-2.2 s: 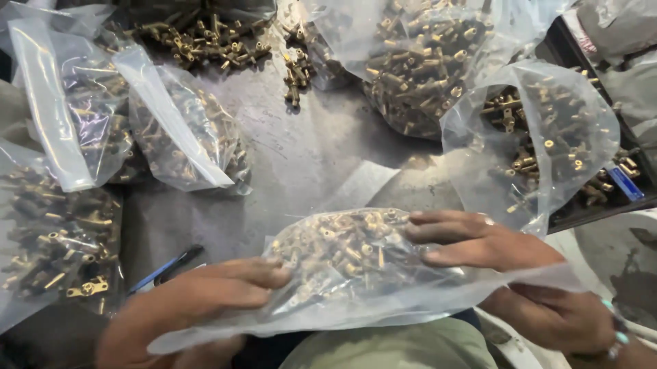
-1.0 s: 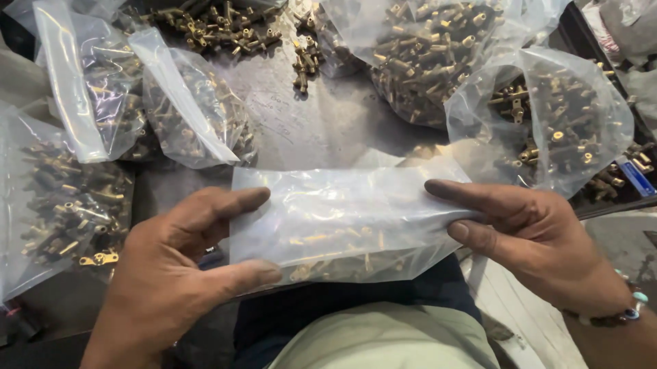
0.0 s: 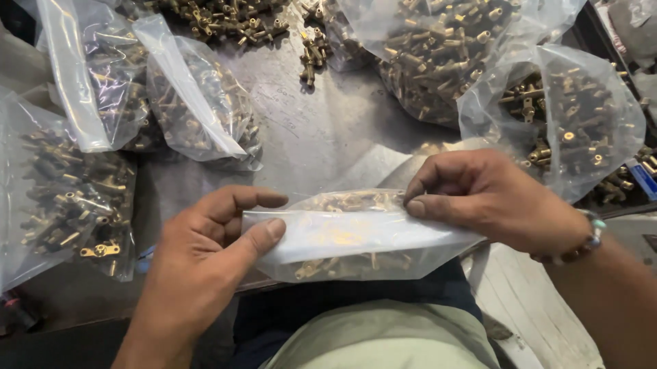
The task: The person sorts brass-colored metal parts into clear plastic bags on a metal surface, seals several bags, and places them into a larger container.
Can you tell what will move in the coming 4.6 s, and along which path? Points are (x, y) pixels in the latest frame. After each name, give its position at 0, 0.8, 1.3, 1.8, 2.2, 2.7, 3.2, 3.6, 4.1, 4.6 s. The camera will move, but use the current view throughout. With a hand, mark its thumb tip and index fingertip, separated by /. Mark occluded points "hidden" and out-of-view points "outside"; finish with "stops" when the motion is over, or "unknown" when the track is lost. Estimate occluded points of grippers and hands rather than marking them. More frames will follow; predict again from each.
clear plastic bag of brass parts: (357, 236) (352, 238) (314, 236) (300, 223) (296, 232) (306, 234) (351, 228) (376, 220) (419, 217) (318, 205)
blue stapler: (147, 259) (147, 259) (171, 252) (187, 247) (168, 282) (243, 265) (314, 249) hidden hidden hidden
left hand: (275, 229)/(284, 211) (304, 283)/(311, 250) (288, 223)/(287, 214) (211, 262)/(190, 208) (222, 281)/(187, 225) (262, 257)/(264, 244) (301, 245)/(301, 217) (334, 226)/(337, 209) (395, 220)/(397, 211) (431, 232)/(433, 211)
right hand: (417, 206)/(412, 204) (421, 229)/(418, 227) (338, 223)/(336, 207) (332, 216)/(330, 200) (338, 235)/(338, 222) (334, 235)/(335, 223) (393, 223)/(397, 208) (424, 225)/(422, 195) (445, 209)/(442, 193) (467, 209)/(468, 198)

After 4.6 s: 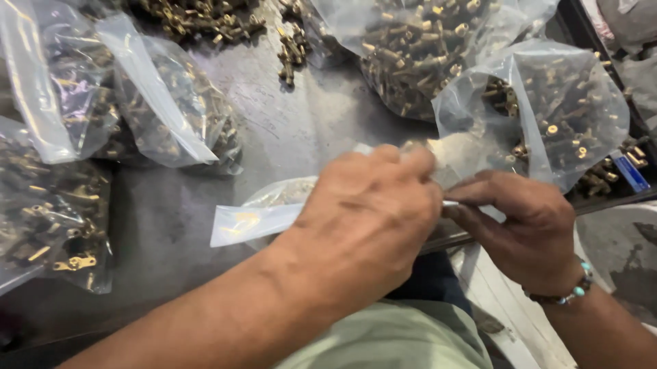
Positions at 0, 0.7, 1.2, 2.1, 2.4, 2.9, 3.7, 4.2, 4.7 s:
clear plastic bag of brass parts: (293, 210) (250, 228) (158, 182) stops
blue stapler: hidden (279, 337) (242, 275) (275, 257) stops
clear plastic bag of brass parts: (534, 118) (534, 118) (534, 118) (563, 159) (554, 149) (553, 129) (577, 121) (554, 133) (572, 129)
clear plastic bag of brass parts: (421, 49) (421, 49) (421, 49) (421, 49) (421, 49) (421, 49) (440, 56) (432, 56) (423, 39)
left hand: (412, 234)/(414, 212) (266, 336)/(289, 303) (244, 285)/(239, 223) (432, 169)/(414, 169) (425, 168)/(417, 166) (460, 43)/outside (425, 22)/(400, 0) (427, 5)/(400, 2) outside
right hand: (450, 208)/(451, 197) (320, 245)/(319, 206) (519, 190)/(630, 163) (469, 221)/(477, 215) (454, 217)/(468, 196) (498, 176)/(513, 147) (448, 166)/(475, 121) (463, 155)/(465, 138) (438, 178)/(438, 163)

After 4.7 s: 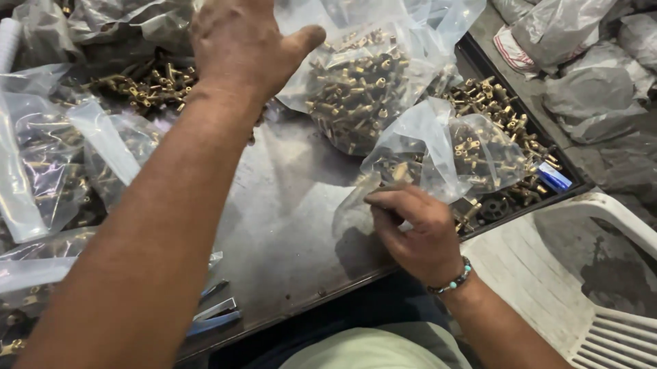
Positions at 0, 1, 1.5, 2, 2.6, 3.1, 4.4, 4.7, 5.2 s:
clear plastic bag of brass parts: (441, 164) (395, 164) stops
clear plastic bag of brass parts: (354, 87) (297, 239) (291, 233) (318, 259) (319, 249) (309, 281) (315, 260) (308, 273) (310, 270)
left hand: (321, 28)/outside (301, 351)/(253, 333) outside/(260, 368) (219, 347)/(192, 338) (147, 310)/(118, 301) outside (153, 323)/(132, 313) (181, 316)/(165, 261) (187, 282)/(188, 258)
right hand: (377, 209)/(373, 196) (351, 344)/(340, 298) (292, 344)/(299, 313) (425, 285)/(444, 278) (460, 205)/(444, 167) (479, 210)/(496, 205) (474, 260)/(473, 241) (417, 265)/(391, 198) (409, 213)/(397, 201)

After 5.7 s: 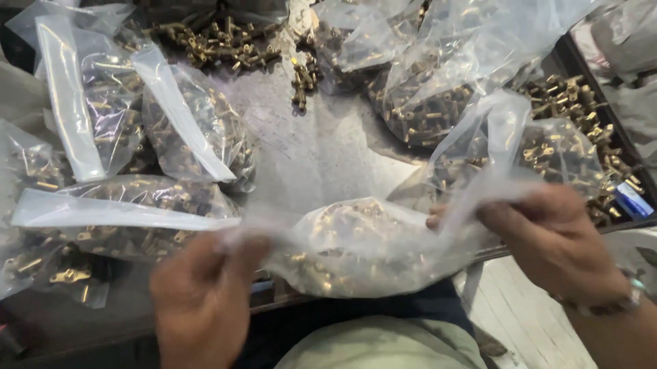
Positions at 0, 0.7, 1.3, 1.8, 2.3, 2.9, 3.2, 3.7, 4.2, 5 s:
clear plastic bag of brass parts: (359, 251) (372, 206) (357, 234) (352, 239) (359, 245) (352, 249) (351, 247) (337, 253) (361, 253) (364, 256)
left hand: (259, 232)/(264, 215) (222, 173)/(248, 168) (231, 188)/(211, 179) (274, 266)/(281, 197) (266, 237)/(269, 219) (302, 246)/(309, 228) (285, 243)/(294, 233) (287, 241)/(291, 231) (275, 220)/(284, 208) (305, 283)/(293, 273)
right hand: (476, 192)/(457, 198) (539, 154)/(530, 145) (491, 196)/(496, 170) (467, 227)/(455, 179) (471, 227)/(455, 201) (408, 249)/(390, 207) (423, 233)/(431, 218) (352, 239)/(365, 223) (406, 212)/(403, 207) (418, 251)/(415, 253)

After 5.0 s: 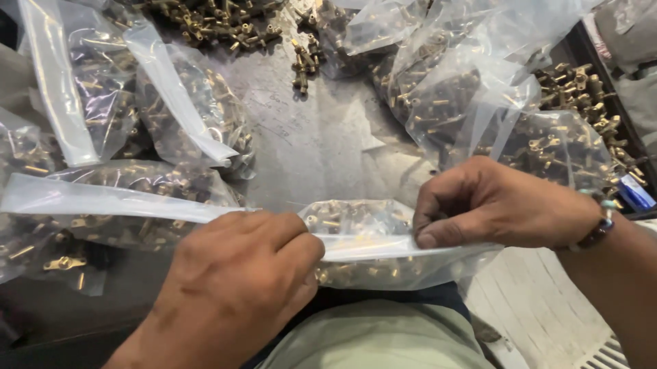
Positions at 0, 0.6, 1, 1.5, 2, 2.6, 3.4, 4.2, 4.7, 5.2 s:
blue stapler: (256, 271) (256, 271) (252, 270) (230, 307) hidden hidden hidden (398, 257) (231, 300) hidden
clear plastic bag of brass parts: (375, 246) (340, 242) (336, 244) (332, 244) (336, 241) (388, 249) (423, 257) (396, 258) (370, 219) (314, 214)
left hand: (313, 272)/(302, 262) (206, 293)/(210, 260) (258, 282)/(253, 227) (265, 322)/(241, 240) (292, 273)/(299, 255) (355, 259)/(361, 244) (418, 260)/(419, 240) (401, 291)/(392, 211) (267, 316)/(228, 259) (260, 303)/(258, 266)
right hand: (429, 242)/(425, 244) (350, 257)/(353, 243) (351, 252)/(344, 237) (347, 260)/(344, 249) (344, 270)/(345, 254) (420, 257)/(413, 239) (475, 253)/(479, 221) (400, 310)/(415, 197) (386, 227)/(386, 182) (382, 180)/(350, 137)

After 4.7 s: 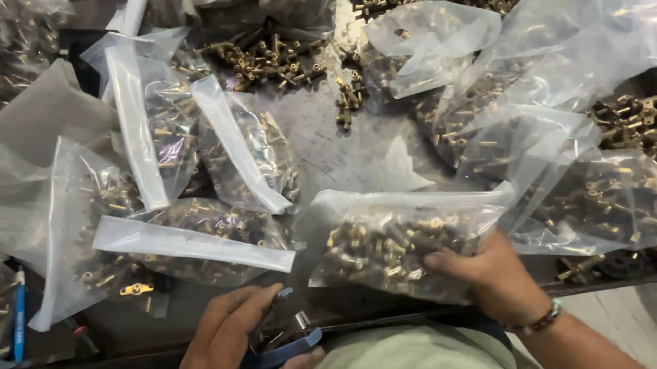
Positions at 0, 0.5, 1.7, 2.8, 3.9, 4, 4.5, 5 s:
blue stapler: (282, 333) hidden (267, 311) stops
clear plastic bag of brass parts: (406, 246) (354, 244) (141, 170) stops
clear plastic bag of brass parts: (421, 56) (421, 56) (380, 101) (496, 260) (429, 236) (429, 235) (431, 237) (459, 281)
small bunch of loose brass parts: (349, 97) (349, 97) (349, 97) (349, 97) (308, 143) (318, 161) (331, 110) (361, 73)
left hand: (313, 348)/(277, 290) (299, 329)/(296, 291) (368, 268)/(341, 209) (499, 212)/(545, 205) (314, 184)/(320, 175) (329, 165)/(333, 162) (328, 184)/(345, 139) (567, 216)/(580, 180)
right hand: (430, 262)/(427, 215) (439, 231)/(397, 177) (412, 152)/(437, 155) (547, 242)/(539, 231) (597, 287)/(569, 273) (602, 289)/(569, 272) (583, 294)/(553, 277) (584, 316)/(563, 267)

